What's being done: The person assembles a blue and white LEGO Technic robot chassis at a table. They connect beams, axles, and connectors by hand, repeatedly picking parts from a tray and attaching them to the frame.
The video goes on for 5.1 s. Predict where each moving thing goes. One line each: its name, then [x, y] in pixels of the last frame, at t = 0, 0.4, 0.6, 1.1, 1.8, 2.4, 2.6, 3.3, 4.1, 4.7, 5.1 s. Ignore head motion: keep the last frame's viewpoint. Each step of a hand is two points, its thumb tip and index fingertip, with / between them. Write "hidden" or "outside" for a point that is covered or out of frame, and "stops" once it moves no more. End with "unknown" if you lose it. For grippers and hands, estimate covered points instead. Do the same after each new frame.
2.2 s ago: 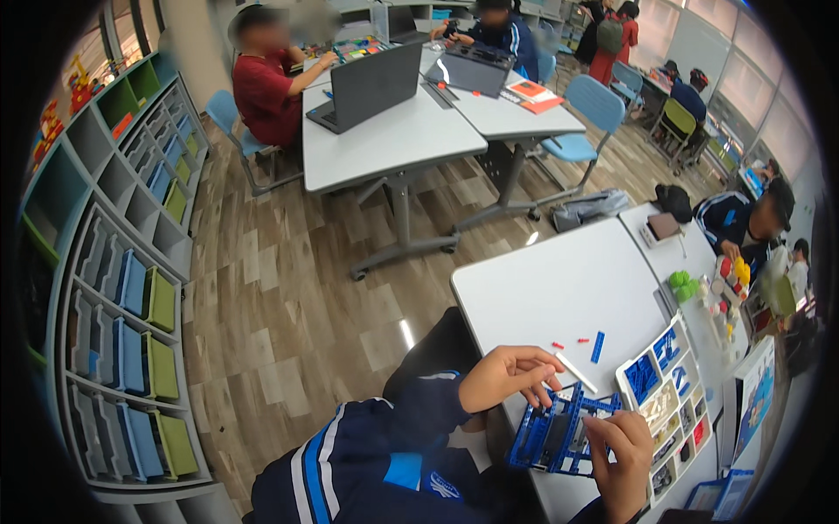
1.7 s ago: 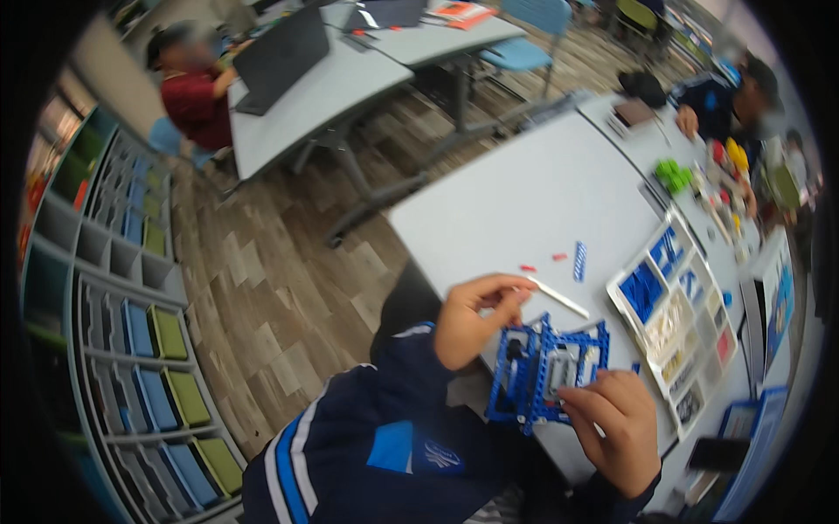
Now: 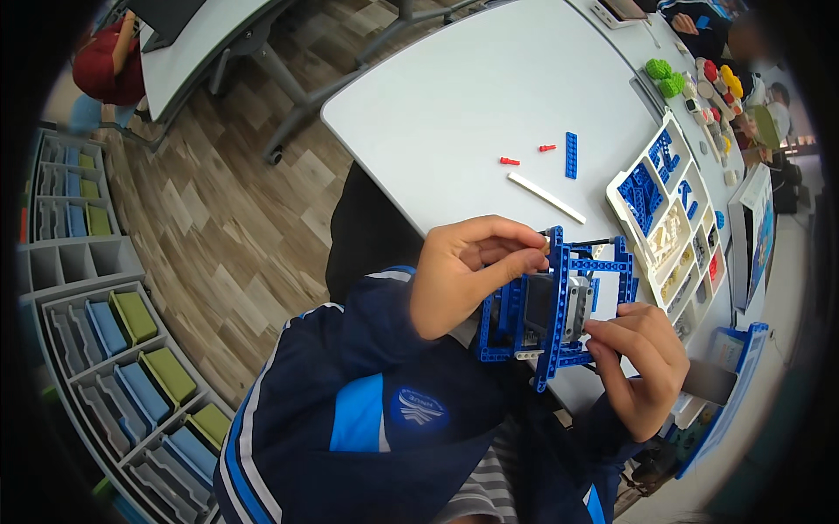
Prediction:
blue LEGO Technic chassis: [556, 307] [555, 307] [556, 307] [557, 306] [556, 306] [559, 301] [555, 301] [554, 304] [550, 312] [546, 314] [540, 321]
small tan connector pin: [545, 245] [536, 223] [550, 230] [556, 229] [564, 229] [560, 208] [559, 203] [555, 182] stops
left hand: [531, 263]/[538, 239] [518, 236]/[537, 209] [531, 239]/[545, 223] [547, 243]/[562, 231] [554, 236]/[563, 226] [540, 235]/[558, 228] [537, 228]/[560, 224] [496, 227]/[523, 200] [490, 261]/[502, 237] [500, 249]/[506, 231] [524, 268]/[520, 235]
right hand: [587, 347]/[593, 325] [587, 347]/[595, 326] [588, 348]/[595, 327] [588, 346]/[595, 324] [588, 342]/[594, 323] [579, 341]/[585, 319] [570, 335]/[573, 314] [637, 303]/[645, 285] [581, 265]/[574, 251] [581, 259]/[580, 250] [591, 267]/[584, 254]

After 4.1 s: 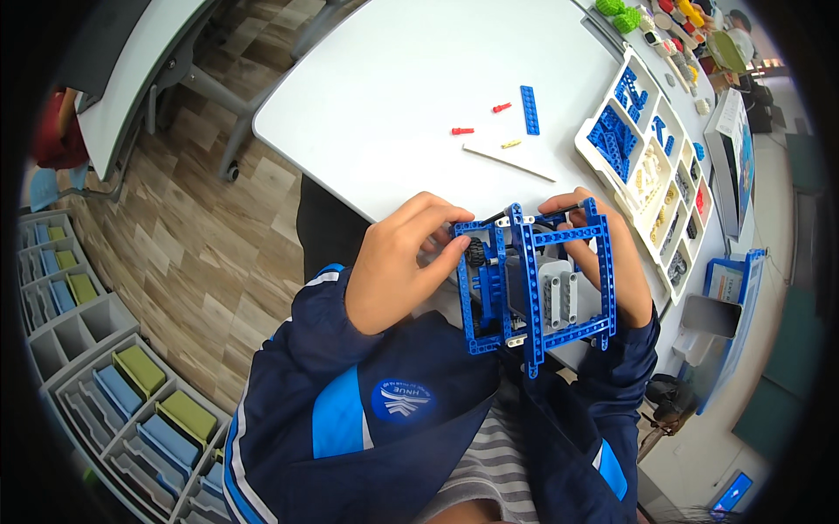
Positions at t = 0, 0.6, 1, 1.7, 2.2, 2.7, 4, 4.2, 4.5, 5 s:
blue LEGO Technic chassis: [535, 284] [530, 289] [525, 298] [530, 327] [537, 328] [541, 318] [570, 263] [570, 263] [563, 261] [548, 261]
small tan connector pin: hidden hidden hidden hidden hidden hidden hidden [660, 181] [591, 162] [561, 171]
left hand: [461, 243]/[468, 215] [468, 228]/[472, 207] [498, 242]/[488, 207] [511, 291]/[503, 255] [509, 303]/[506, 268] [514, 266]/[507, 238] [471, 111]/[466, 105] [504, 148]/[514, 140] [521, 187]/[541, 175] [533, 188]/[551, 179]
right hand: [559, 227]/[549, 213] [558, 220]/[555, 211] [570, 227]/[560, 216] [547, 311]/[543, 256] [539, 303]/[545, 270] [545, 272]/[542, 231] [690, 196]/[687, 178] [642, 194]/[635, 166] [596, 169]/[590, 139] [583, 176]/[579, 165]

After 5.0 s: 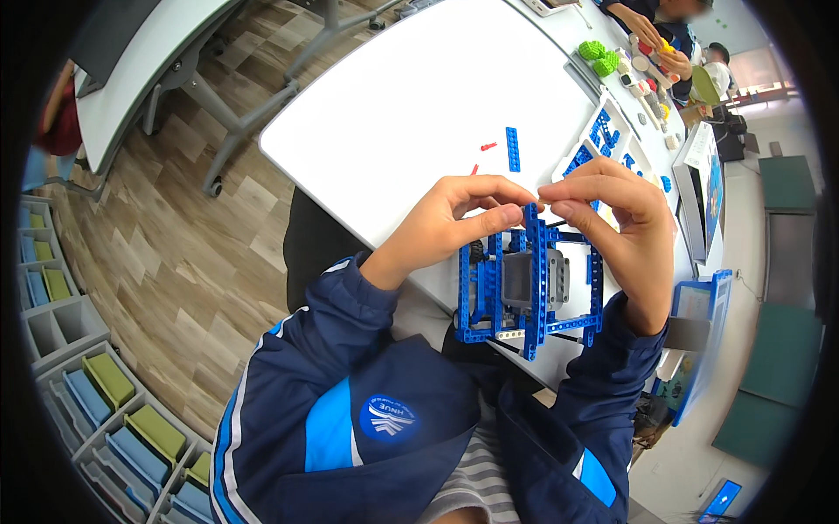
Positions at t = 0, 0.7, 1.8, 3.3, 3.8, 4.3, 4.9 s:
small tan connector pin: hidden hidden hidden [499, 174] [609, 210] [598, 232] [599, 224]
small tan connector pin: [541, 203] [547, 221] [551, 217] [540, 215] [540, 215] [539, 237] [544, 224]
left hand: [516, 218]/[531, 211] [534, 225]/[543, 219] [536, 215]/[546, 213] [467, 201]/[488, 177] [556, 199]/[574, 187] [580, 234]/[584, 230] [583, 229]/[588, 222]
right hand: [560, 208]/[557, 198] [566, 214]/[567, 209] [553, 228]/[544, 195] [508, 176]/[505, 169] [615, 210]/[611, 198] [609, 227]/[603, 216] [611, 225]/[610, 215]

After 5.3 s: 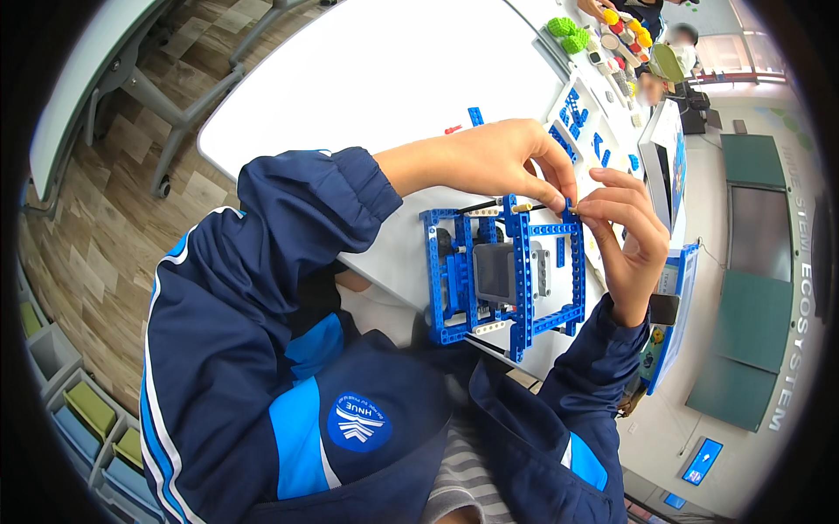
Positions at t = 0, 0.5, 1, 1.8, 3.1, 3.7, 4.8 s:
blue LEGO Technic chassis: [507, 272] [508, 272] [507, 273] [507, 271] [481, 256] [512, 267] [512, 267]
long white Technic beam: hidden hidden hidden hidden [450, 176] [551, 173] [536, 188]
small tan connector pin: [574, 210] [577, 206] [577, 207] [584, 206] [549, 189] [584, 206] hidden
small tan connector pin: [522, 208] [522, 206] [521, 208] [526, 204] [475, 179] [517, 195] hidden
left hand: [561, 210]/[563, 203] [561, 209]/[564, 201] [562, 210]/[566, 203] [563, 209]/[567, 204] [416, 176]/[416, 164] [479, 192]/[476, 178] [492, 169]/[492, 176]
right hand: [585, 212]/[586, 205] [584, 206]/[583, 194] [583, 207]/[587, 200] [588, 238]/[598, 204] [543, 252]/[543, 236] [608, 249]/[613, 220] [597, 188]/[573, 185]

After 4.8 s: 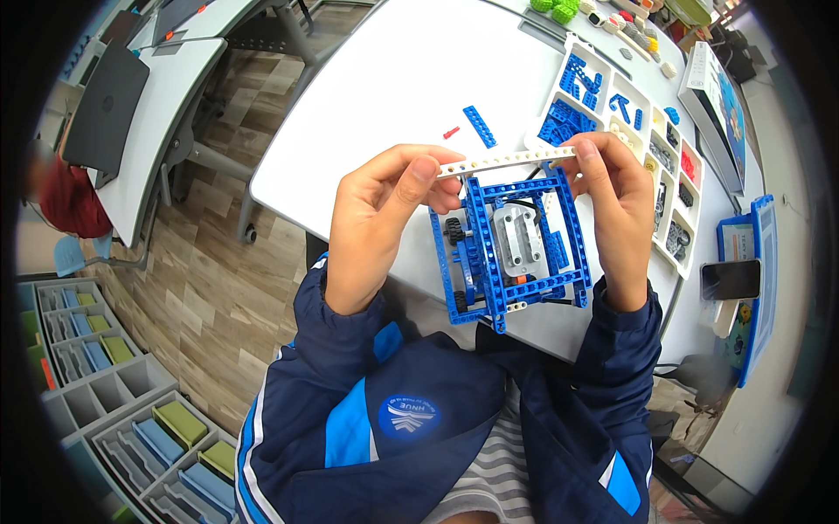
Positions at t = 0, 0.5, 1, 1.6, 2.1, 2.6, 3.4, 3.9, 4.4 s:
long white Technic beam: [506, 161] [506, 158] [511, 162] [512, 165] [519, 182] [522, 192] [521, 197] [519, 195] [517, 191]
left hand: [426, 156]/[459, 163] [427, 149]/[465, 160] [437, 151]/[470, 161] [438, 153]/[461, 148] [452, 178]/[480, 171] [455, 193]/[478, 178] [454, 206]/[475, 173] [455, 193]/[470, 164] [449, 179]/[455, 171]
right hand: [584, 143]/[565, 149] [588, 143]/[569, 149] [591, 145]/[570, 152] [588, 145]/[552, 152] [592, 153]/[540, 166] [598, 163]/[553, 173] [589, 169]/[551, 171] stops

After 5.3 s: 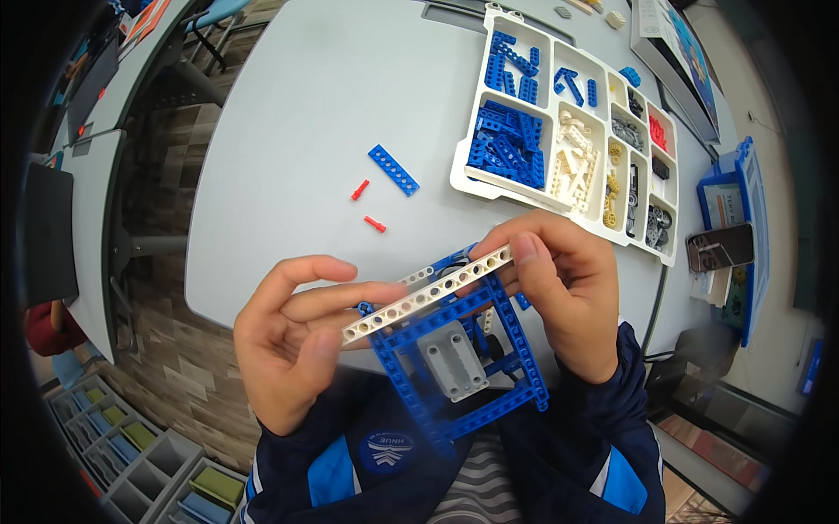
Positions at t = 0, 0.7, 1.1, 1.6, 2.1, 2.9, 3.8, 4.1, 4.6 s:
long white Technic beam: [427, 295] [440, 292] [440, 297] [443, 299] [441, 298] [443, 304] [444, 308] [446, 311] [435, 309]
left hand: [338, 322]/[342, 269] [349, 323]/[337, 248] [346, 323]/[403, 292] [349, 331]/[406, 300] [355, 335]/[385, 356] [355, 343]/[375, 322] [366, 348]/[414, 303] [369, 354]/[417, 297] [326, 320]/[416, 302]
right hand: [508, 245]/[479, 252] [523, 230]/[499, 215] [529, 231]/[503, 220] [529, 237]/[501, 230] [529, 235]/[500, 234] [526, 240]/[495, 239] [527, 244]/[494, 241] [527, 247]/[496, 242] [532, 240]/[498, 238]

